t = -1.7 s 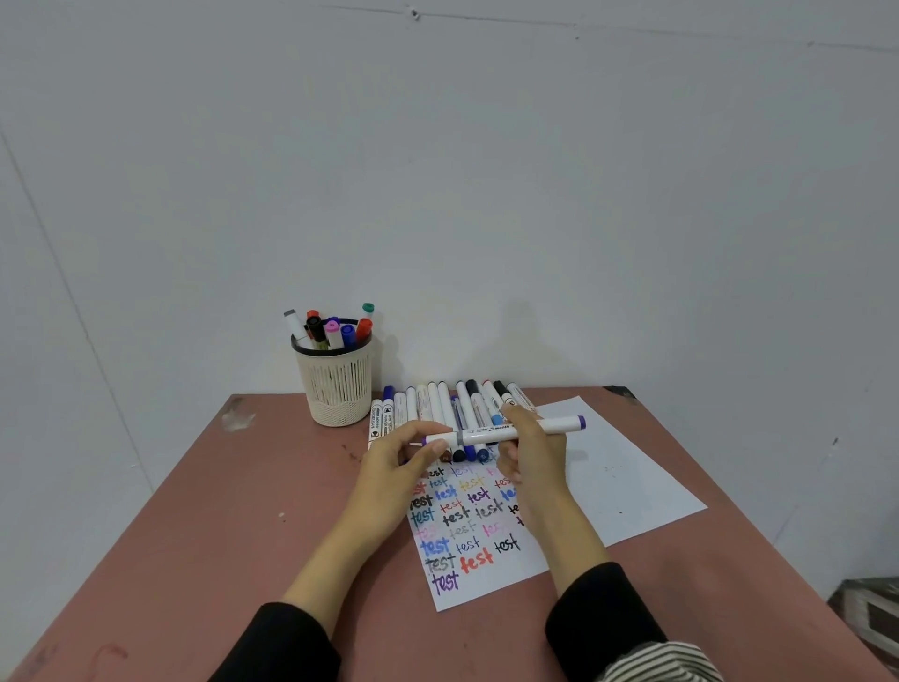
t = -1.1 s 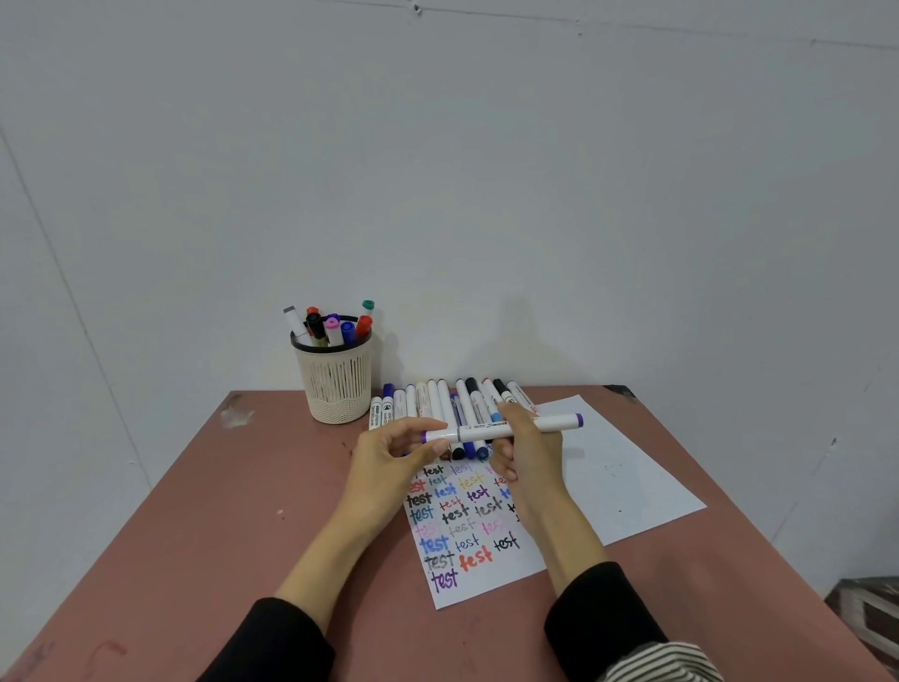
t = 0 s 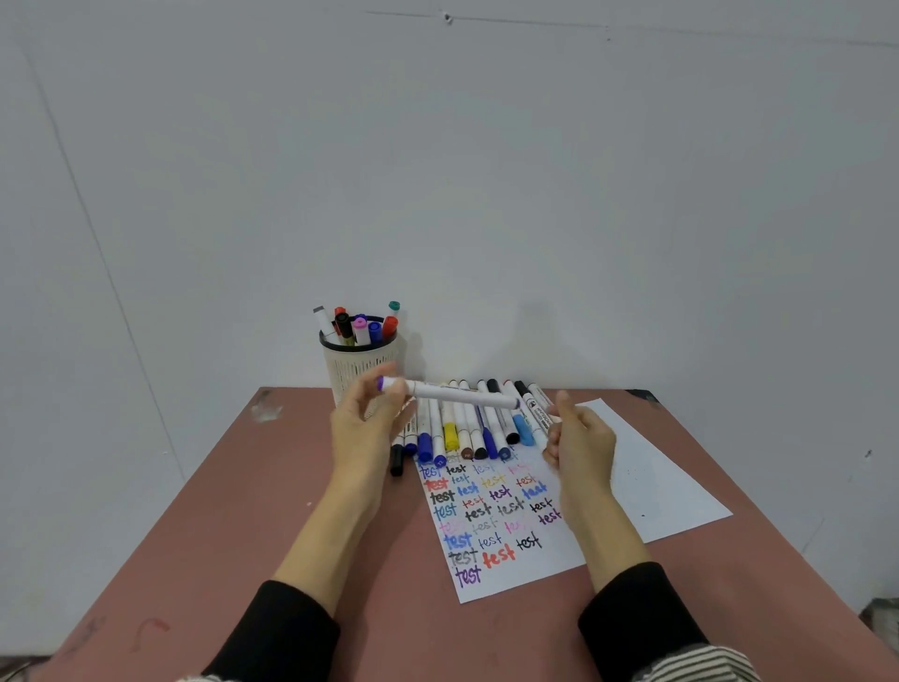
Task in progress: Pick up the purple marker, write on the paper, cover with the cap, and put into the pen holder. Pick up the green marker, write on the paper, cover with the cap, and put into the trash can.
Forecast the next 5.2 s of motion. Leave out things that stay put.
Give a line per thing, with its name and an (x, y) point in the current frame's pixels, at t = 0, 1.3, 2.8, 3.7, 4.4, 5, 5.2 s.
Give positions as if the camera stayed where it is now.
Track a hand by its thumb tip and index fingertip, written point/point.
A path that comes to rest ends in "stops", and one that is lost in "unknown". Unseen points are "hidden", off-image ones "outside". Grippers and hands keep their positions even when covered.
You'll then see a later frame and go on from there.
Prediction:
white marker with purple ends: (448, 394) (344, 328) (325, 330) stops
green marker: (544, 401) (544, 401) (544, 391) (523, 436) (575, 421) (589, 477) (585, 477)
green marker cap: hidden (573, 435) (504, 403) (483, 458) (466, 436) (464, 445) (465, 445)
left hand: (403, 382)/(401, 370) (351, 324)/(355, 312) (456, 418)/(457, 406) (500, 452)/(469, 474) (479, 432)/(477, 455) (475, 434)/(473, 460) (477, 436)/(474, 462)
right hand: (555, 395)/(543, 414) (477, 446)/(481, 414) (524, 391)/(524, 387) (517, 421)/(533, 423) (564, 387)/(534, 409) (542, 475)/(562, 489) (542, 484)/(561, 500)

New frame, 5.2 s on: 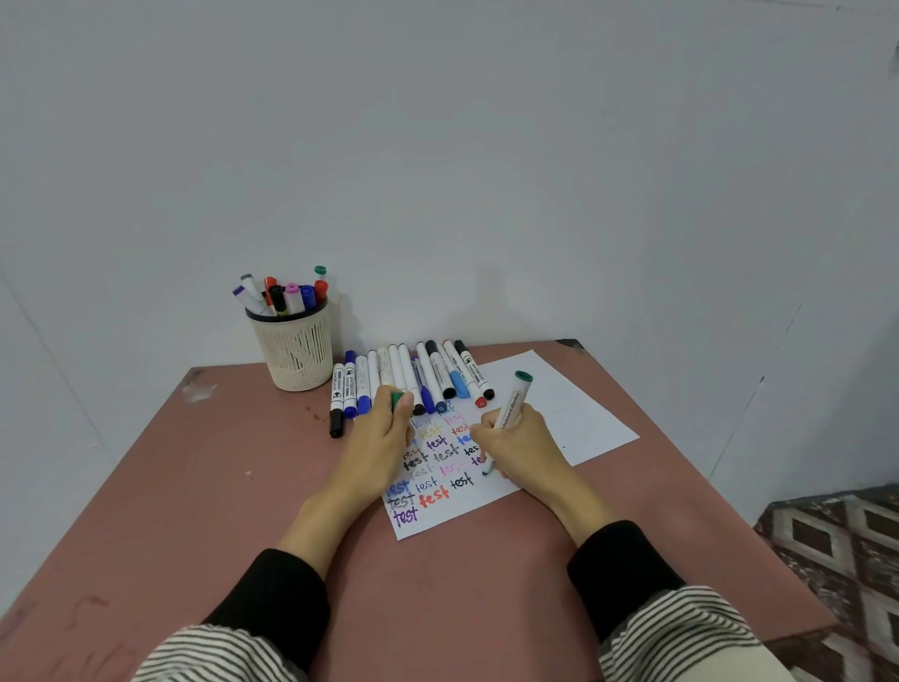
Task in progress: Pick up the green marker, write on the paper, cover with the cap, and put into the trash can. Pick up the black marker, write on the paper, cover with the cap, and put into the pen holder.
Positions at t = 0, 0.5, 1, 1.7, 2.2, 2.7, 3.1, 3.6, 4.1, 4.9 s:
green marker: (507, 416) (512, 414) (522, 409) (516, 412) (527, 406) (495, 378) (450, 363) (442, 371) (438, 370) (793, 444)
green marker cap: (396, 399) (397, 400) (398, 400) (398, 401) (400, 401) (379, 389) (372, 378) (389, 383) (393, 382) (761, 487)
left hand: (411, 391)/(410, 416) (411, 394)/(409, 418) (412, 393)/(410, 418) (412, 393)/(410, 418) (415, 394)/(413, 416) (395, 375)/(407, 394) (379, 374)/(381, 374) (398, 385)/(401, 379) (393, 373)/(389, 402) (665, 439)/(669, 437)
right hand: (474, 429)/(490, 440) (482, 424)/(500, 437) (486, 409)/(501, 425) (487, 416)/(500, 431) (488, 399)/(503, 425) (482, 346)/(472, 378) (433, 355)/(421, 357) (428, 357)/(425, 374) (422, 361)/(421, 369) (771, 409)/(758, 421)

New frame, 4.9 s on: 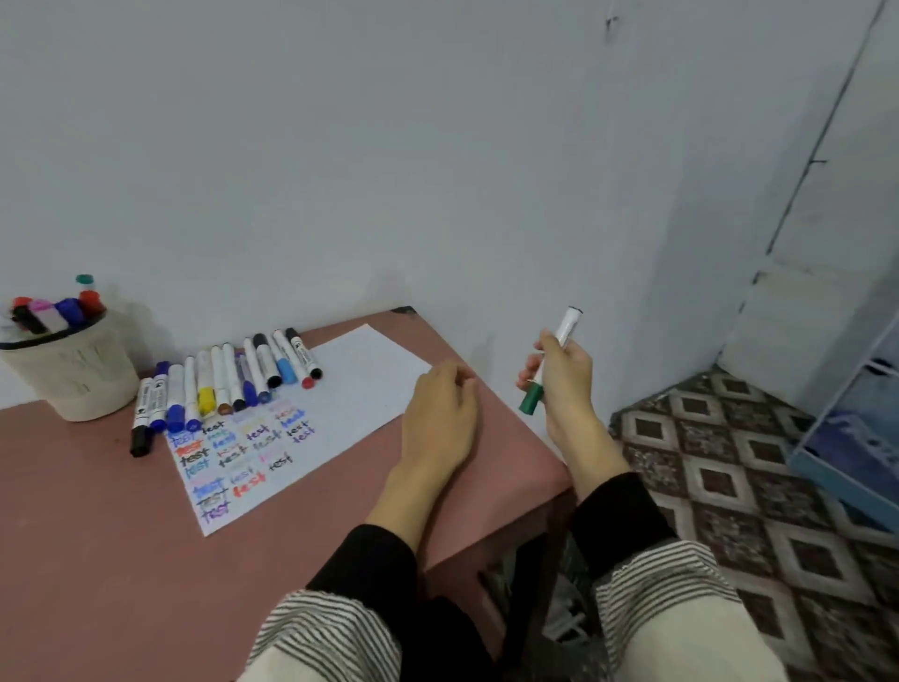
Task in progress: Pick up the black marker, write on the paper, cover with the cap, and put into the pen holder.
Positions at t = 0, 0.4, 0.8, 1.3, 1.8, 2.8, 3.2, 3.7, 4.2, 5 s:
green marker: (552, 359) (614, 517) (592, 583) hidden hidden hidden hidden hidden hidden hidden
green marker cap: (531, 398) (617, 557) (587, 604) hidden hidden hidden hidden hidden hidden hidden
black marker: (303, 353) (303, 353) (303, 353) (303, 353) (314, 352) (267, 379) (281, 369) (290, 372) (299, 368) (358, 366)
black marker cap: (315, 373) (315, 373) (315, 373) (315, 373) (282, 379) (209, 392) (229, 398) (245, 411) (233, 413) (221, 413)
left hand: (466, 378)/(473, 375) (512, 399)/(499, 379) (511, 401)/(501, 384) (395, 363)/(399, 356) (181, 399)/(185, 386) (207, 387)/(209, 365) (230, 387)/(233, 400) (254, 394)/(230, 431) (260, 408)/(233, 420) (233, 402)/(233, 409)
right hand: (544, 335)/(537, 346) (605, 512)/(599, 522) (616, 544)/(615, 544) (485, 325)/(475, 318) (308, 360)/(320, 355) (251, 352)/(274, 372) (251, 338)/(279, 355) (269, 356)/(288, 358) (268, 338)/(268, 364) (303, 360)/(295, 375)

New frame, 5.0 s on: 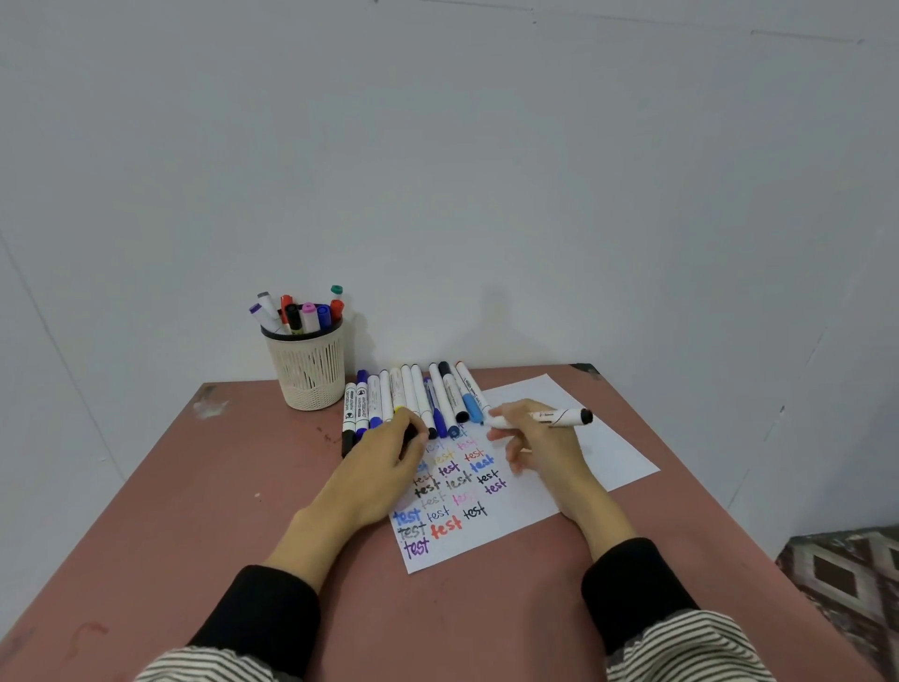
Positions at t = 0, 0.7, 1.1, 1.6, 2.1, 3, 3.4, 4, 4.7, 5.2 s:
black marker: (541, 419) (537, 445) (535, 445) (540, 442) (545, 436) (549, 434) (554, 427) (465, 389) (445, 395) (443, 393)
black marker cap: (409, 436) (403, 436) (405, 438) (407, 440) (409, 439) (409, 440) (409, 435) (374, 400) (391, 405) (387, 405)
left hand: (430, 431)/(428, 437) (420, 427)/(415, 440) (423, 430)/(416, 440) (423, 433)/(415, 443) (423, 434)/(415, 442) (424, 433)/(414, 443) (427, 432)/(421, 439) (376, 401)/(383, 383) (394, 408)/(397, 395) (397, 398)/(402, 395)
right hand: (501, 404)/(489, 417) (496, 456)/(523, 472) (495, 455)/(526, 467) (502, 453)/(531, 464) (508, 443)/(534, 461) (514, 445)/(532, 457) (509, 417)/(530, 451) (444, 382)/(444, 385) (436, 381)/(434, 398) (433, 383)/(428, 396)

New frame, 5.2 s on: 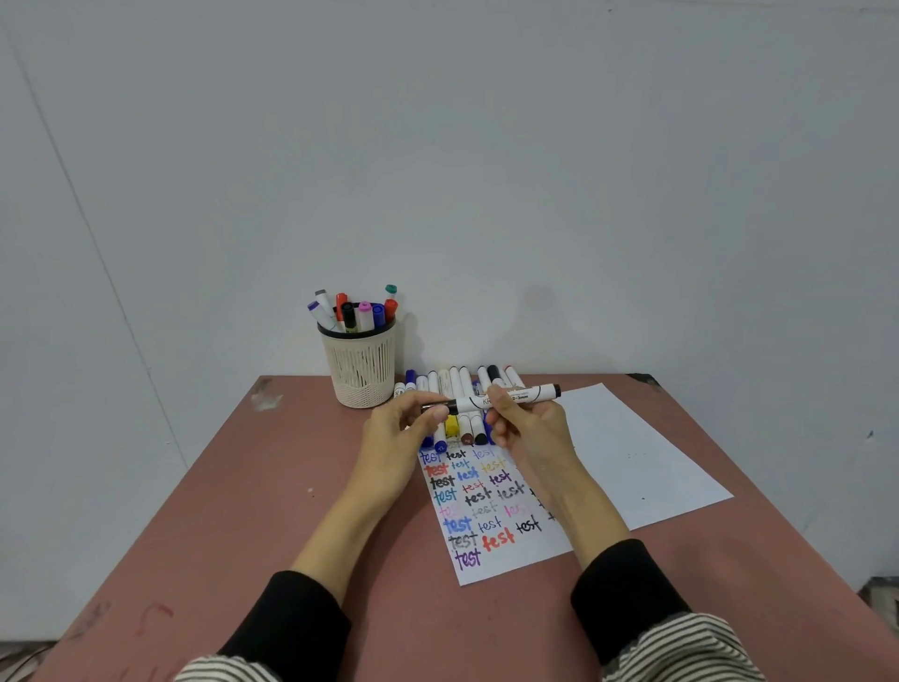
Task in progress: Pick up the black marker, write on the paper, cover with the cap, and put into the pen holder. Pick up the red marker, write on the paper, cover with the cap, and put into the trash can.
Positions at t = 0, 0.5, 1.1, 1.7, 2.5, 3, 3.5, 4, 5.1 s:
black marker: (497, 399) (418, 370) (296, 306) (344, 321) stops
black marker cap: (440, 408) (371, 368) (260, 291) (303, 307) (347, 323) stops
white marker with red ends: (514, 377) (514, 377) (514, 377) (514, 377) (514, 377) (541, 374) (497, 407) (496, 414) (564, 422)
white cap of red marker: (550, 433) (550, 433) (550, 433) (550, 433) hidden hidden (550, 437) (462, 446) (500, 451)
left hand: (450, 402)/(456, 399) (381, 363)/(383, 357) (275, 297)/(266, 279) (339, 342)/(347, 309) (431, 420)/(432, 409) (431, 419)/(432, 407) (466, 409)/(473, 395) (509, 429)/(498, 430) (535, 453)/(523, 432)
right hand: (488, 388)/(482, 401) (531, 386)/(519, 399) (478, 426)/(477, 399) (479, 425)/(479, 395) (544, 409)/(549, 398) (562, 405)/(561, 410) (540, 432)/(529, 417) (559, 399)/(545, 398) (546, 394)/(551, 430)

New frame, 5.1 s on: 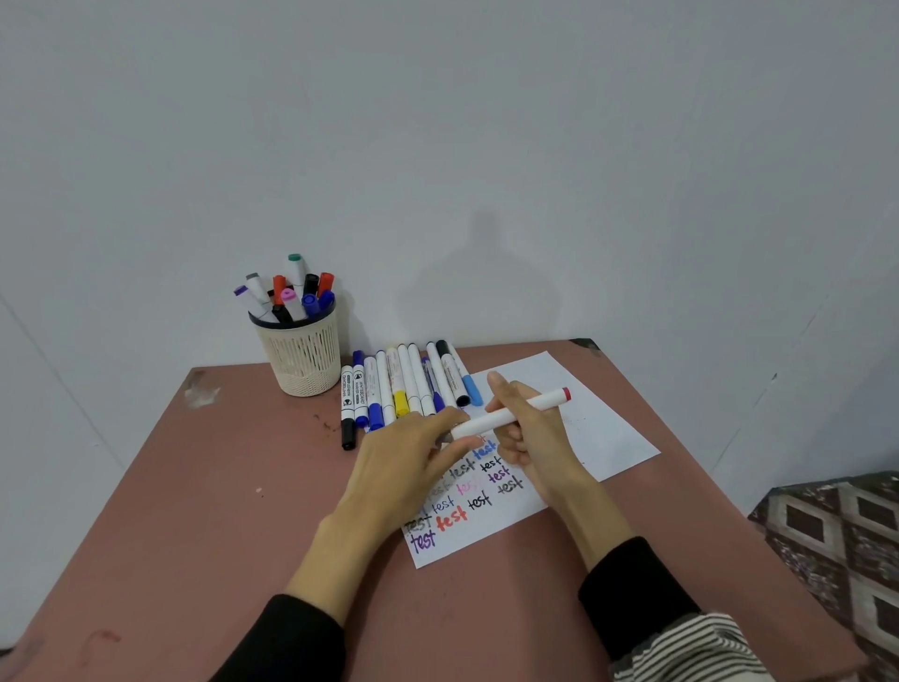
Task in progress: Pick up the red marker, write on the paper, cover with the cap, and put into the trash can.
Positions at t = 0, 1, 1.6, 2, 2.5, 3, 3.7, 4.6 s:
white marker with red ends: (506, 415) (566, 437) (563, 439) (566, 436) (571, 433) (579, 429) (532, 412) (517, 421)
white cap of red marker: (449, 435) (408, 418) (407, 419) (407, 419) (407, 420) (416, 425) (419, 411) (444, 433)
left hand: (481, 438)/(470, 414) (412, 408)/(419, 429) (411, 406)/(417, 426) (412, 407)/(418, 428) (414, 406)/(421, 426) (435, 413)/(424, 409) (417, 408)/(434, 393) (448, 427)/(460, 428)
right hand: (491, 376)/(497, 411) (513, 456)/(542, 478) (509, 456)/(532, 477) (515, 454)/(538, 476) (520, 446)/(540, 468) (520, 424)/(538, 461) (498, 402)/(509, 410) (487, 419)/(498, 430)

